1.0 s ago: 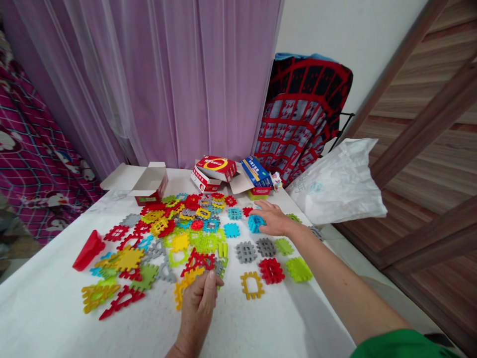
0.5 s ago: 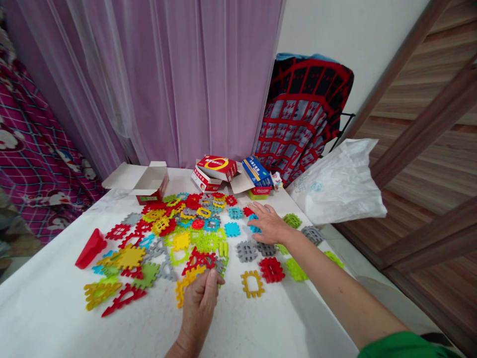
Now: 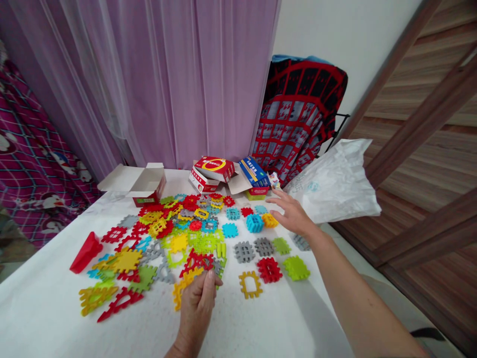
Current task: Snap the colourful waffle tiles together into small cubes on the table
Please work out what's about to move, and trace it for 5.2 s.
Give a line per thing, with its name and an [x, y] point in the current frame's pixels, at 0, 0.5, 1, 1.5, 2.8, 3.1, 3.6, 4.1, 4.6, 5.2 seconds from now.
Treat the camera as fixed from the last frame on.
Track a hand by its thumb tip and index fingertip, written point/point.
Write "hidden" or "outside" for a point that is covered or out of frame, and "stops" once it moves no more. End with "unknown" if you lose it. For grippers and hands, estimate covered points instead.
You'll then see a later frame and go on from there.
light blue open-centre waffle tile: [209, 225] [209, 225] [209, 225] [209, 225] [210, 221] [212, 225] [226, 241] [229, 254] stops
left hand: [213, 274]/[219, 290] [213, 273]/[216, 285] [217, 273]/[217, 285] [220, 279]/[225, 293] [208, 227]/[209, 227] [212, 232]/[207, 234] [226, 250]/[219, 249] [227, 259]/[222, 264] [223, 256]/[215, 260] [220, 255]/[218, 262]
right hand: [272, 212]/[266, 203] [287, 216]/[283, 211] [294, 216]/[287, 208] [291, 221]/[284, 216] [295, 219]/[285, 215] [265, 225]/[256, 219] [240, 237]/[232, 232] [237, 246]/[229, 240] [230, 263]/[222, 238] [232, 266]/[224, 242]

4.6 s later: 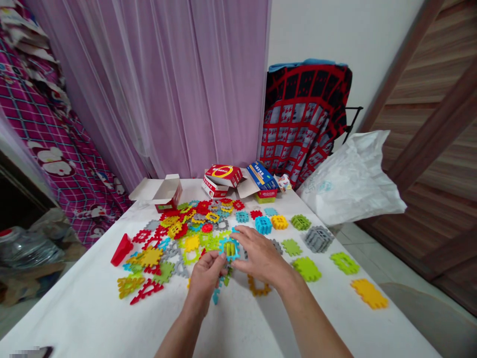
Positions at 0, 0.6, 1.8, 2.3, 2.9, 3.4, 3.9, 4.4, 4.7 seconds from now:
light blue open-centre waffle tile: [230, 250] [232, 252] [266, 218] [264, 220] stops
left hand: [227, 253]/[223, 258] [226, 252]/[225, 260] [195, 247]/[200, 251] [195, 248]/[201, 252] [195, 249]/[200, 252] [194, 249]/[200, 253] [195, 248]/[201, 252] [194, 250]/[201, 253] [189, 254]/[196, 256]
right hand: [236, 260]/[228, 238] [238, 263]/[230, 242] [270, 228]/[263, 212] [268, 229]/[262, 214] [268, 230]/[263, 214] [268, 230]/[263, 214] [268, 229]/[262, 212] [270, 237]/[263, 235] [243, 279]/[235, 277]

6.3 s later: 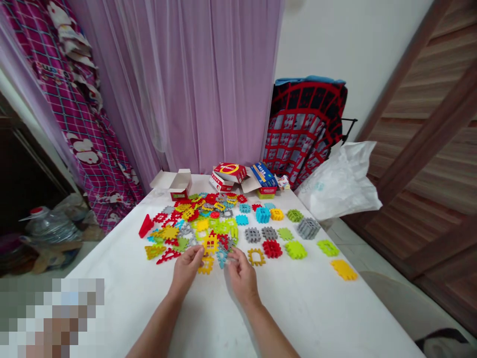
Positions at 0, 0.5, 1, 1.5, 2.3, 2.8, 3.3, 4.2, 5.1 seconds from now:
yellow window waffle tile: [211, 244] [223, 257] [222, 261] [222, 259] [223, 258] [223, 258] [222, 260] [285, 209] [276, 209]
left hand: [204, 248]/[205, 250] [216, 257]/[216, 264] [217, 257]/[217, 264] [216, 256]/[219, 257] [218, 258]/[219, 253] [218, 259]/[220, 254] [219, 261]/[221, 255] [205, 233]/[205, 227] [204, 234]/[205, 229]
right hand: [230, 262]/[230, 249] [229, 260]/[228, 254] [230, 262]/[228, 252] [229, 266]/[229, 253] [230, 267]/[230, 254] [230, 269]/[228, 252] [227, 270]/[219, 252] [286, 219]/[281, 205] [281, 220]/[274, 207]

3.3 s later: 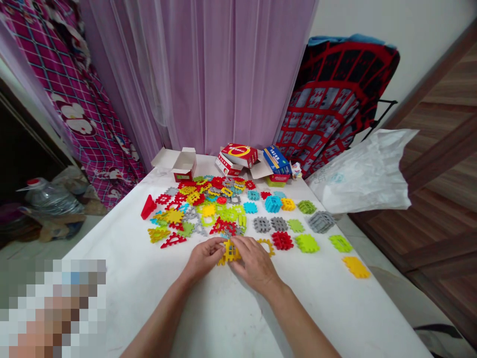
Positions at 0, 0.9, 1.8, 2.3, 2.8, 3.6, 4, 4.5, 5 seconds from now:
yellow window waffle tile: [231, 251] [302, 201] [288, 199] stops
left hand: [228, 251]/[229, 244] [213, 219]/[212, 213] [211, 220]/[211, 215] [212, 220]/[211, 216] [212, 221]/[212, 216] [211, 220]/[213, 217] [211, 222]/[215, 220] [209, 220]/[208, 213] [209, 214]/[210, 213]
right hand: [236, 260]/[228, 241] [301, 212]/[297, 195] [293, 211]/[285, 197] [291, 210]/[284, 197] [291, 211]/[284, 196] [291, 194]/[285, 184] [258, 225]/[251, 222] [256, 232]/[247, 228] [259, 230]/[250, 226]

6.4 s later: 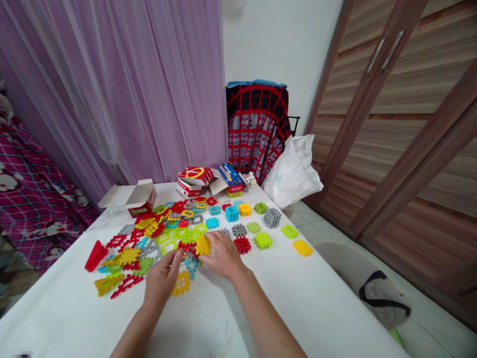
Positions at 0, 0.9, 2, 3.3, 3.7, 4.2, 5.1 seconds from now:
solid yellow waffle tile: [203, 245] [304, 243] [302, 246] stops
left hand: [181, 255]/[182, 255] [164, 255]/[168, 255] [162, 256]/[167, 257] [161, 256]/[167, 257] [158, 257]/[167, 260] [148, 258]/[154, 257] [140, 257]/[138, 250]
right hand: [204, 254]/[203, 237] [303, 244]/[311, 238] [300, 248]/[309, 241] [324, 248]/[322, 243] [263, 243]/[260, 236] [195, 265]/[187, 264] [196, 267]/[189, 266]

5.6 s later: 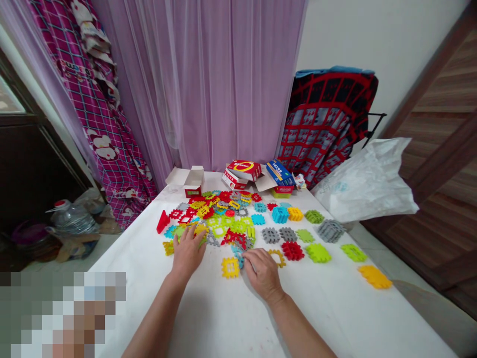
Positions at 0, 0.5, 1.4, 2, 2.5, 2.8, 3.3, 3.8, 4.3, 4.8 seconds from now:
yellow window waffle tile: [230, 267] [222, 254] [237, 251] [224, 247] [224, 247] [233, 238] [237, 243] [241, 240] [303, 210] [296, 207]
left hand: [204, 243]/[207, 233] [225, 256]/[228, 253] [233, 251]/[233, 248] [214, 245]/[217, 237] [206, 242]/[207, 236] [207, 242]/[208, 237] [208, 243]/[209, 237] stops
right hand: [248, 259]/[241, 257] [248, 259]/[242, 257] [240, 260]/[244, 249] [245, 256]/[243, 258] [226, 255]/[225, 245] [229, 246]/[237, 240] [243, 248]/[235, 239] [246, 247]/[234, 233] [308, 218]/[298, 205] [303, 214]/[293, 204]

